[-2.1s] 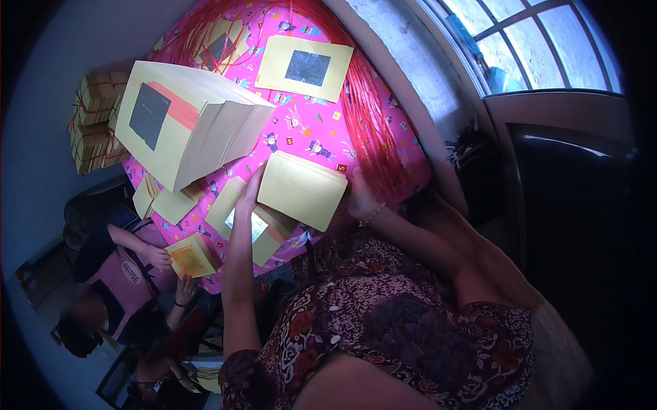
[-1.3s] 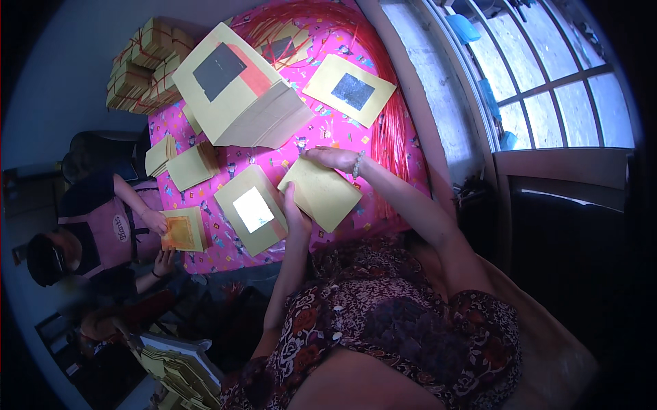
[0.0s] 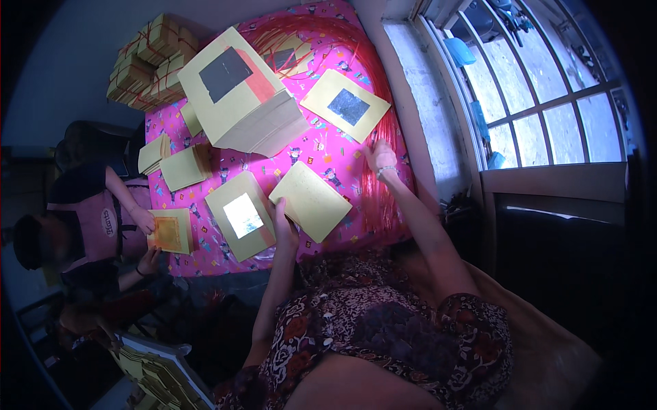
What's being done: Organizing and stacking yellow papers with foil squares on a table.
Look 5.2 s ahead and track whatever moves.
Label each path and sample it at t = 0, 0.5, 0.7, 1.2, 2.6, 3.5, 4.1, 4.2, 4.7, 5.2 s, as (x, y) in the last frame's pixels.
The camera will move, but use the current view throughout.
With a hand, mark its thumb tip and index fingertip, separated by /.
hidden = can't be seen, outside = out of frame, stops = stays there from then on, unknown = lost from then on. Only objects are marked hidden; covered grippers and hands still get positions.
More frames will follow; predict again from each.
stack of folded yellow papers: (310, 201) (306, 198) (306, 198) (306, 198) (306, 198) (306, 198) (306, 198) (306, 198) (324, 201) (323, 199)
red plastic string: hidden hidden hidden (337, 182) (285, 196) (309, 190) (321, 193) (321, 195) (338, 199) (334, 196)
left hand: (281, 199)/(284, 191) (293, 212)/(279, 194) (331, 192)/(330, 178) (258, 142)/(278, 129) (202, 243)/(204, 228) (263, 222)/(268, 212) (289, 225)/(296, 217) (292, 223)/(298, 216) (301, 219)/(307, 220) (308, 213)/(318, 205)
right hand: (364, 147)/(377, 147) (390, 147)/(394, 152) (381, 162)/(381, 171) (395, 212)/(401, 213) (362, 141)/(355, 147) (345, 144)/(346, 153) (342, 159)/(345, 168) (338, 162)/(342, 172) (335, 178)/(339, 180) (337, 174)/(333, 173)

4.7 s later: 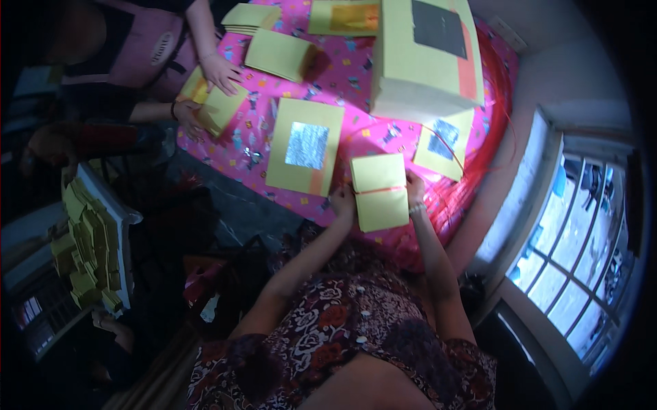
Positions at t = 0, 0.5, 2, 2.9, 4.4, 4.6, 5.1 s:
red plastic string: (380, 190) (382, 187) (399, 185) (387, 183) (378, 179) (376, 180) (371, 179)
left hand: (336, 184)/(338, 187) (345, 182)/(356, 181) (385, 194)/(392, 188) (398, 186)/(398, 185) (366, 142)/(373, 142) (371, 138)/(376, 136) (364, 134)/(370, 137)
right hand: (390, 170)/(390, 174) (402, 174)/(398, 169) (416, 190)/(415, 188) (423, 172)/(421, 184) (386, 218)/(377, 221) stops

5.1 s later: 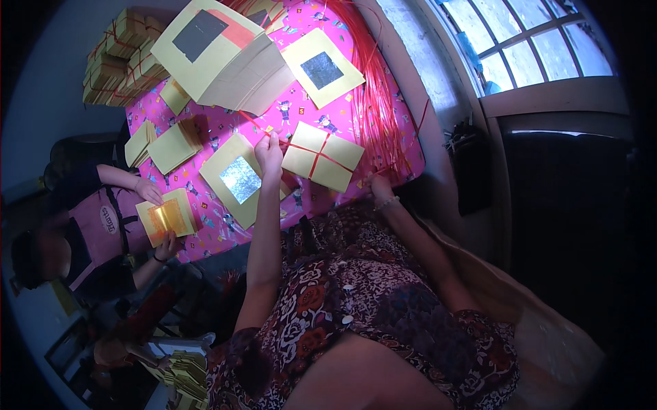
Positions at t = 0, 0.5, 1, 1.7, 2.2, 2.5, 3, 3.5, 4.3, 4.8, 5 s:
red plastic string: (318, 154) (325, 153) (322, 163) (314, 153) (320, 161) (321, 159) (282, 175) (327, 160) (311, 162) (316, 165) (320, 166)
left hand: (273, 131)/(281, 127) (291, 130)/(298, 133) (299, 134)/(301, 140) (265, 138)/(279, 135) (284, 154)/(295, 155) (290, 165)/(301, 164) (310, 172)/(305, 164) (305, 167)/(309, 169) (303, 165)/(313, 170) (309, 169)/(309, 163) (311, 169)/(308, 161)
right hand: (368, 171)/(364, 178) (360, 162)/(357, 169) (356, 168)/(354, 172) (357, 133)/(351, 132) (365, 141)/(362, 141) (351, 155)/(349, 150) (296, 184)/(289, 182) (357, 167)/(352, 149) (316, 161)/(318, 158) stops

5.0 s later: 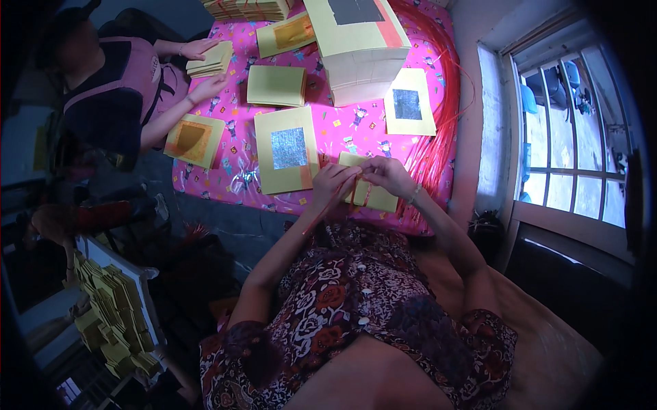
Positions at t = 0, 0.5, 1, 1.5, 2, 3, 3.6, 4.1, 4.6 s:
left hand: (354, 176)/(357, 168) (346, 170)/(350, 163) (338, 174)/(339, 169) (332, 165)/(338, 163) (345, 165)/(352, 167) (354, 168)/(357, 168) (353, 179)/(355, 174) stops
right hand: (365, 176)/(362, 169) (361, 166)/(364, 159) (380, 180)/(380, 175) (384, 181)/(382, 175) (384, 183)/(382, 176) (363, 172)/(370, 168) (362, 177)/(365, 174) (361, 173)/(358, 170) (359, 177)/(362, 169)

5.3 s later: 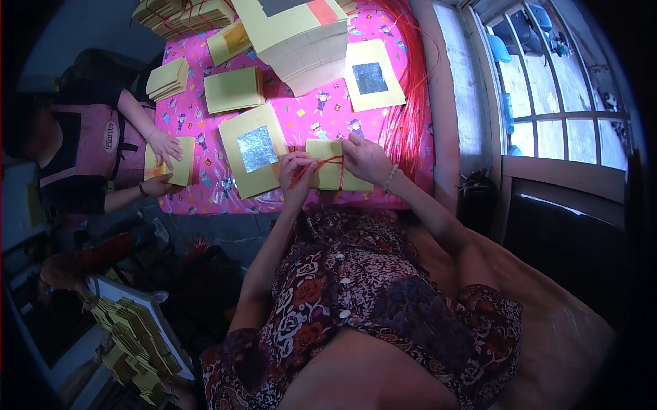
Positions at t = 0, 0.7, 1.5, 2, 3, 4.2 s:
stack of folded yellow papers: (339, 166) (348, 136) (341, 136) (342, 136) (339, 142) (226, 141)
red plastic string: (334, 160) (348, 135) (341, 138) (342, 137) (338, 142) (231, 165)
left hand: (315, 166)/(312, 163) (317, 144)/(315, 128) (317, 130)/(312, 121) (323, 120)/(319, 110) (286, 106)/(312, 114) (206, 167)/(220, 144)
right hand: (348, 159)/(350, 150) (372, 163)/(381, 150) (354, 144)/(378, 125) (365, 137)/(381, 123) (388, 144)/(368, 134) (235, 124)/(231, 100)

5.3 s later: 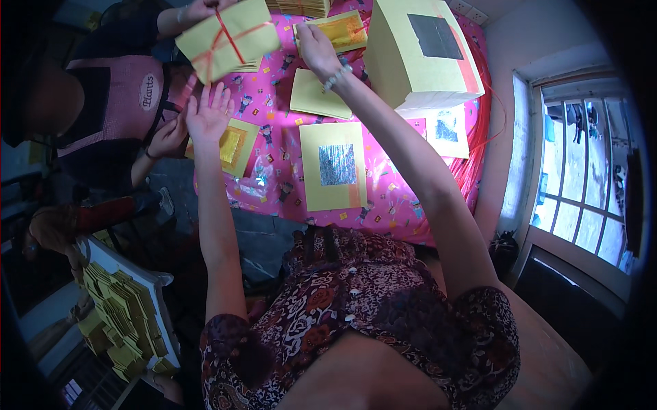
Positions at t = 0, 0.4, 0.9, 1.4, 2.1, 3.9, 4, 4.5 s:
yellow paper with silver foil square: (337, 165) (344, 163) (344, 161) (349, 160) stops
left hand: (193, 99)/(211, 86) (311, 182)/(308, 176) (334, 200)/(334, 187) (336, 195)/(333, 187) stops
right hand: (299, 25)/(294, 34) (359, 181)/(359, 171) (356, 199)/(355, 185) (358, 192)/(361, 186) (359, 188)/(363, 182) (364, 186)/(371, 180) (364, 186)/(371, 180) (363, 200)/(362, 179)

